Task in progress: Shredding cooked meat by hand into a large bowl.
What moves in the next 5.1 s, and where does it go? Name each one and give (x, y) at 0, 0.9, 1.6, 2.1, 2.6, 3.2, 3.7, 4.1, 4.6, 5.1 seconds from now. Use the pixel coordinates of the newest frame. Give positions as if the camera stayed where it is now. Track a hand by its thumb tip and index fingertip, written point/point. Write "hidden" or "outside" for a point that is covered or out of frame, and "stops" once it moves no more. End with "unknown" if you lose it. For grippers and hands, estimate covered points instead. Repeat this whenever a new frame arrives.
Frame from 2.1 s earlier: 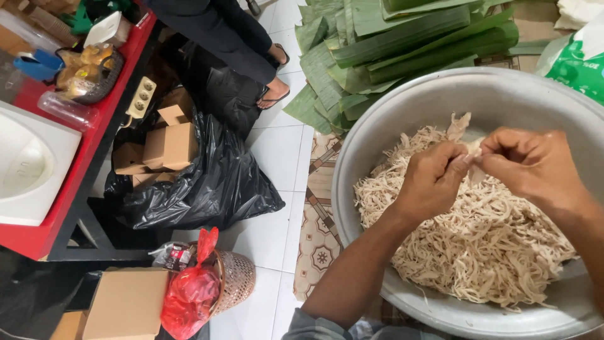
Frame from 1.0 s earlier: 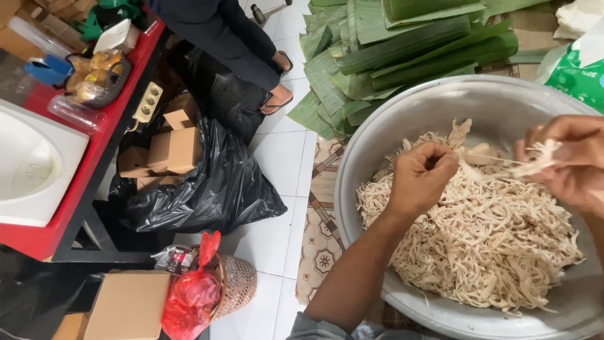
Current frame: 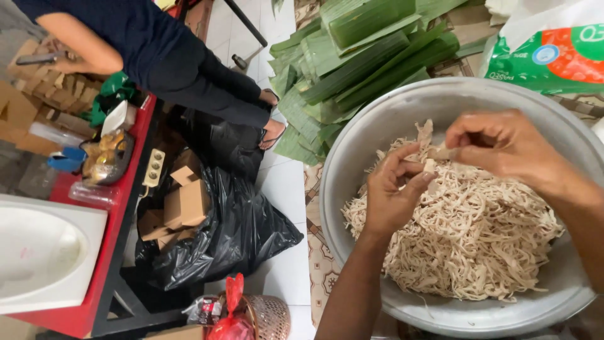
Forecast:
small piece of cooked chicken: (431, 165) (426, 168) (425, 156) (415, 152) (425, 159) (385, 200) hidden hidden hidden hidden
pale chunk of cooked chicken: hidden hidden hidden hidden hidden hidden hidden hidden (397, 151) (427, 149)
left hand: (429, 180)/(419, 146) (411, 169)/(412, 170) (427, 167)/(428, 170) (415, 162)/(418, 167) (427, 168)/(426, 173) (395, 201)/(392, 207) (378, 173)/(383, 160) (378, 169)/(380, 163) (400, 160)/(406, 142) (429, 162)/(431, 156)
right hand: (458, 158)/(449, 155) (454, 151)/(461, 161) (439, 165)/(438, 172) (484, 138)/(469, 137) (434, 163)/(428, 166) (484, 164)/(470, 158) (451, 157)/(440, 157) (448, 164)/(447, 170) (444, 158)/(437, 160) (441, 160)/(432, 163)

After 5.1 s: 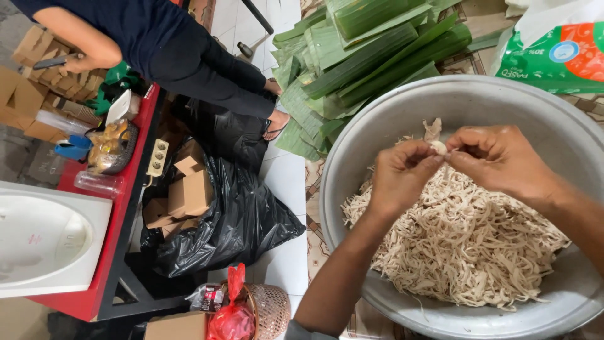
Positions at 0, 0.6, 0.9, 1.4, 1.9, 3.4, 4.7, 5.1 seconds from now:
pale chunk of cooked chicken: (438, 148) (431, 147) (445, 154) (423, 146) (446, 150) hidden hidden hidden
pile of shredded chicken: (455, 231) (455, 231) (455, 231) (455, 231) (455, 231) (465, 245) (449, 226) (453, 225)
left hand: (440, 161)/(442, 155) (433, 156)/(435, 158) (449, 167)/(447, 166) (422, 153)/(426, 157) (447, 163)/(448, 167) (385, 155)/(390, 150) (397, 221)/(417, 208) (378, 180)/(383, 169)
right hand: (453, 160)/(443, 163) (500, 148)/(487, 134) (462, 164)/(450, 167) (487, 155)/(470, 149) (463, 164)/(458, 169) (399, 231)/(388, 211) (507, 274)/(475, 250) (530, 198)/(524, 181)

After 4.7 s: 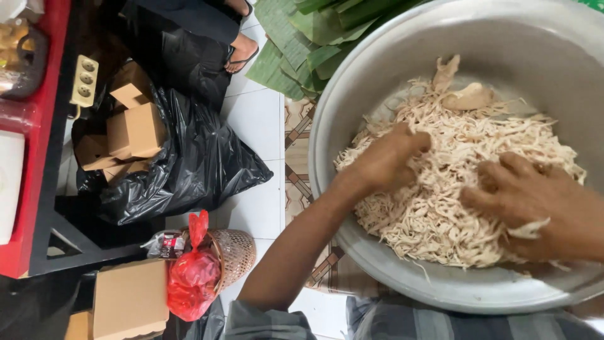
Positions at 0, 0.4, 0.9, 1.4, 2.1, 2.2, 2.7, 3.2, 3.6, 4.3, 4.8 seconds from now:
pile of shredded chicken: (458, 179) (466, 180) (464, 182) (473, 171) (465, 183) (462, 189) (457, 181) (457, 183) (452, 177) (449, 178) (492, 199)
left hand: (401, 173)/(427, 158) (388, 123)/(395, 109) (446, 124)/(465, 97) (388, 101)/(393, 95) (385, 152)/(395, 143) (392, 136)/(396, 123) (389, 126)/(393, 102) (384, 119)/(383, 121) (386, 120)/(379, 123) (387, 124)/(383, 125) (435, 147)/(441, 127)
right hand: (508, 232)/(478, 205) (549, 152)/(548, 132) (512, 160)/(512, 157) (433, 236)/(383, 181) (524, 222)/(504, 190) (525, 201)/(506, 186) (477, 192)/(457, 185) (551, 240)/(535, 248) (474, 266)/(473, 252) (463, 259)/(458, 249) (509, 175)/(485, 169)

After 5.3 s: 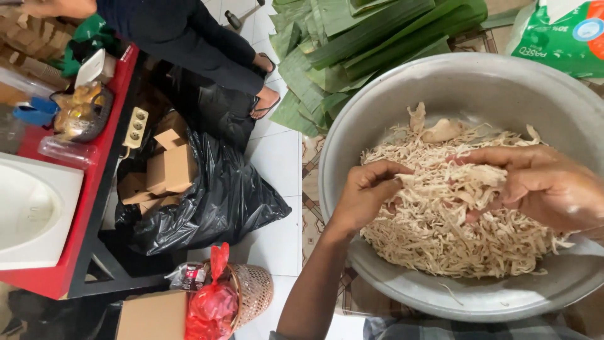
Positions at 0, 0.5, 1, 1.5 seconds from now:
clump of chicken strands: (462, 184) (438, 183) (436, 168) (419, 133)
left hand: (400, 186)/(412, 174) (430, 182)/(438, 168) (426, 174)/(428, 164) (411, 137)/(409, 131)
right hand: (503, 188)/(462, 163) (448, 199)/(418, 169) (466, 173)/(447, 163) (433, 141)/(421, 120)

